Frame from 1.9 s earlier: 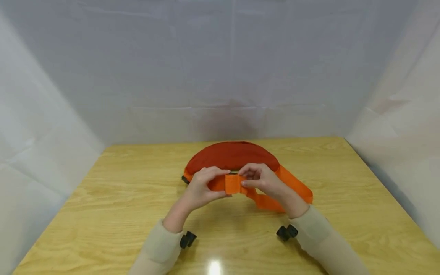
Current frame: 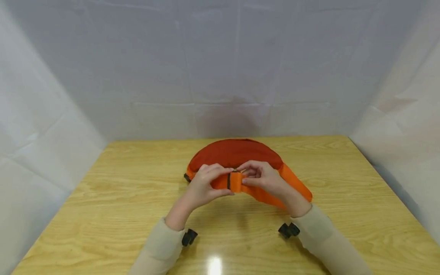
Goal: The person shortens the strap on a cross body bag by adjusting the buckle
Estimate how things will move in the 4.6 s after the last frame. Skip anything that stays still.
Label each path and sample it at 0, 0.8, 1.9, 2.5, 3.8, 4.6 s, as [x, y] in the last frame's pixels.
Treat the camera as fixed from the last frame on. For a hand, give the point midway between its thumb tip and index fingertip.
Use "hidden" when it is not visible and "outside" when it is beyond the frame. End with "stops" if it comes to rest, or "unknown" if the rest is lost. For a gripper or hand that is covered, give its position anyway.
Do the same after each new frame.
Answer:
left hand: [228, 182] [225, 180] [218, 179] [204, 180] [196, 179] [194, 175]

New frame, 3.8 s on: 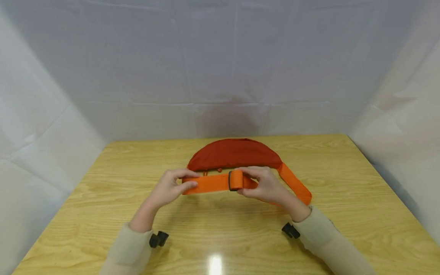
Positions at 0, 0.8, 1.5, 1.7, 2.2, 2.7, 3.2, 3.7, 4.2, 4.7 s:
left hand: [195, 179] [193, 176] [192, 176] [192, 176] [189, 175] [176, 171] [174, 173] [183, 181] [204, 181] [221, 179]

